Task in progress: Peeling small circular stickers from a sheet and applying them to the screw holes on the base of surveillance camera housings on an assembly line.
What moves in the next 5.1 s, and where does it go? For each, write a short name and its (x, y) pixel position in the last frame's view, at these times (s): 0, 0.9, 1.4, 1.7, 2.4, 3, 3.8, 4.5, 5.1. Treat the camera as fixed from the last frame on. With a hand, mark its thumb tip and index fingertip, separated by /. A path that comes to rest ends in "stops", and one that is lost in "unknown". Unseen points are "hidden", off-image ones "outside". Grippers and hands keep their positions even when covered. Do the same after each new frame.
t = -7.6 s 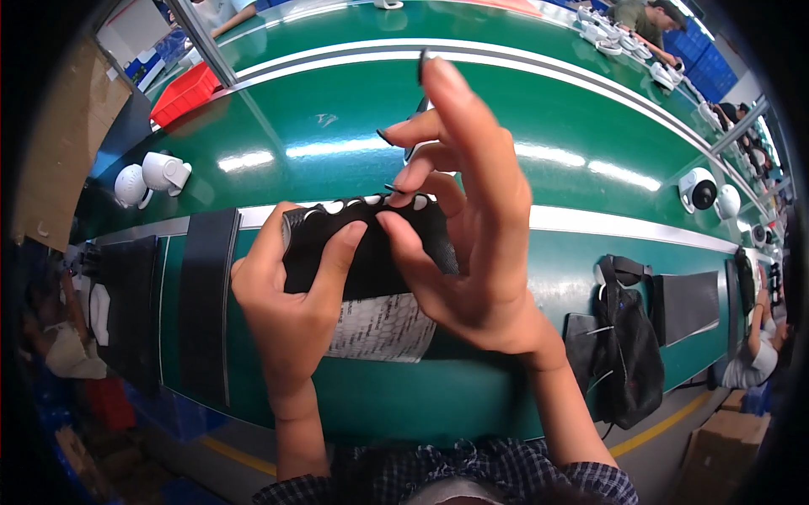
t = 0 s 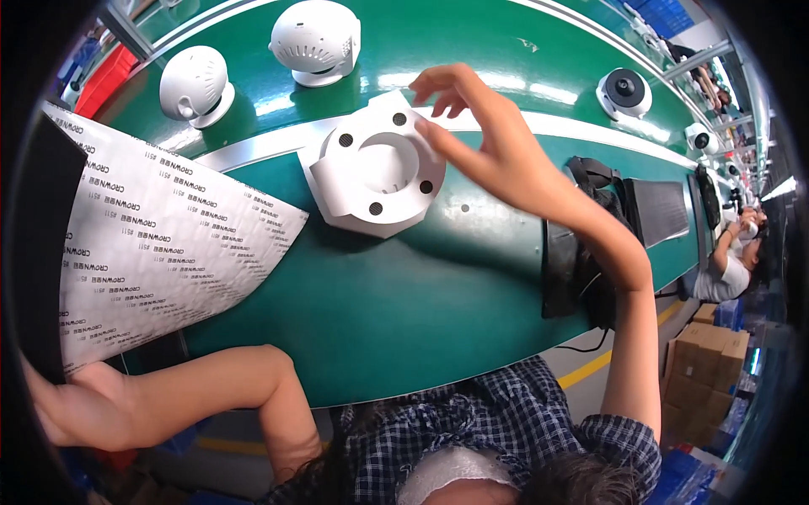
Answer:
black sticker sheet with white backing: hidden (125, 222) (131, 223) (133, 219) (142, 210) (143, 195) (222, 194) (267, 158) (262, 151)
white camera housing: (379, 170) (498, 55) (494, 42) (539, 55) stops
white camera housing: (316, 42) (316, 42) (316, 42) (316, 42) (388, 45) (319, 191) (302, 160) stops
right hand: (421, 139)/(416, 115) (499, 40)/(500, 55) (489, 89)/(500, 90) (517, 92)/(515, 81) (425, 70)/(440, 46) (312, 208)/(313, 176) (266, 179)/(247, 123) (296, 121)/(300, 110) (333, 99)/(328, 76)

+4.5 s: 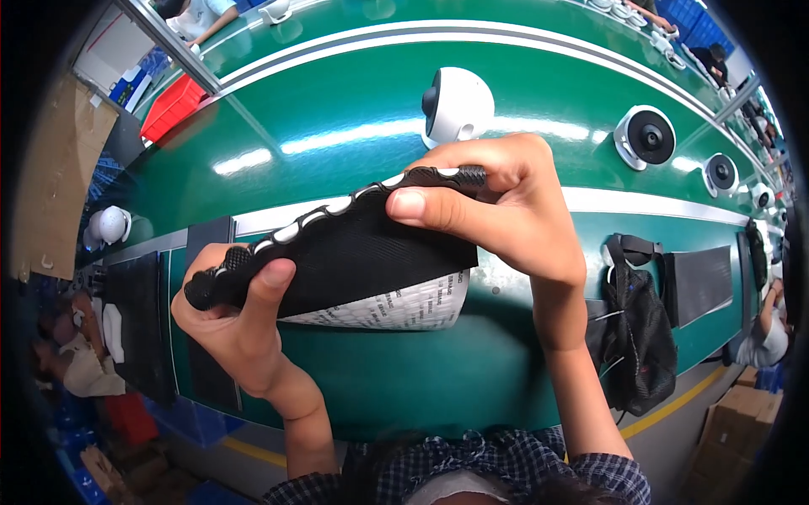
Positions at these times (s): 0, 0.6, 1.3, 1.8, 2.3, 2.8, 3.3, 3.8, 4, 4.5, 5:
black sticker sheet with white backing: (354, 259) (349, 254) (356, 287) (388, 297) (203, 270) (186, 262) (179, 259) (162, 283) (178, 273) (180, 270) (169, 269)
small round black sticker: hidden hidden hidden hidden (420, 178) (399, 208) (392, 203) (385, 198) stops
small round black sticker: hidden hidden hidden (366, 219) (419, 150) hidden hidden hidden (406, 184) (407, 201) hidden
small round black sticker: hidden hidden hidden (368, 152) (425, 94) hidden hidden hidden (401, 127) (399, 142) hidden
small round black sticker: hidden hidden (330, 140) (405, 83) (432, 48) (313, 140) (282, 213) (323, 129) (379, 114) (383, 121) hidden
left hand: (285, 254)/(258, 258) (287, 233)/(267, 241) (329, 234)/(304, 229) (377, 253)/(349, 240) (104, 292)/(106, 266) (86, 310)/(100, 300) (82, 313)/(86, 296) (77, 317)/(77, 298) (77, 319)/(76, 301) (74, 318)/(71, 299) (64, 323)/(60, 305)
right hand: (393, 218)/(397, 199) (441, 193)/(443, 169) (381, 229)/(335, 160) (384, 272)/(436, 51) (431, 190)/(445, 62) (394, 203)/(326, 142) (346, 256)/(290, 214) (386, 220)/(332, 147) (430, 195)/(381, 120) (424, 197)/(391, 126) (404, 256)/(368, 182)

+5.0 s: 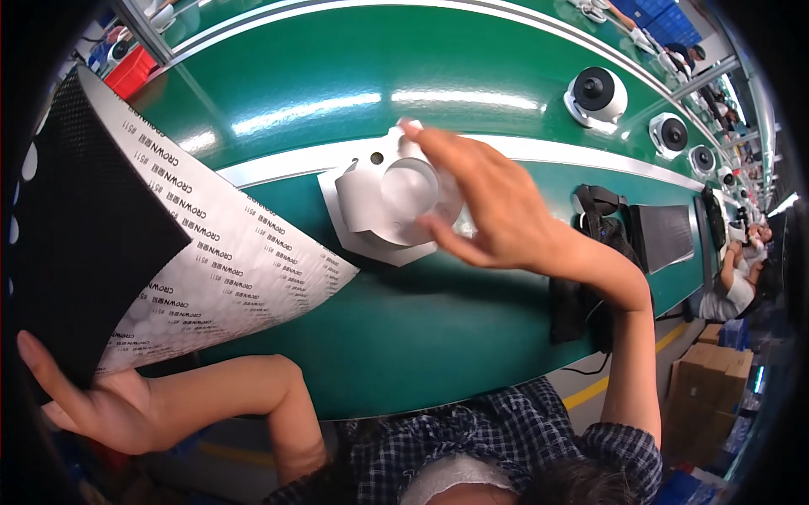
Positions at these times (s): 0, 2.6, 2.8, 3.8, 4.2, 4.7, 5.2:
black sticker sheet with white backing: (145, 246) (147, 231) (151, 232) (157, 223) (158, 224) (180, 218) (209, 215)
white camera housing: (397, 193) (397, 193) (397, 193) (397, 193) (397, 193) (397, 193) (380, 128)
small round black sticker: (377, 158) (377, 158) (377, 158) (377, 158) (377, 158) (377, 158) (367, 100)
small round black sticker: hidden (404, 143) (404, 143) (404, 143) (404, 143) (403, 113) (401, 91)
small round black sticker: hidden (425, 210) (421, 207) hidden hidden (417, 201) (411, 143)
small round black sticker: hidden hidden hidden (371, 222) (373, 218) (375, 213) (364, 151)
right hand: (430, 206)/(413, 125) (449, 245)/(430, 225) (445, 240)/(431, 217) (400, 223)/(385, 222) (394, 226)/(384, 218) (403, 148)/(397, 122) (411, 58)/(382, 86)

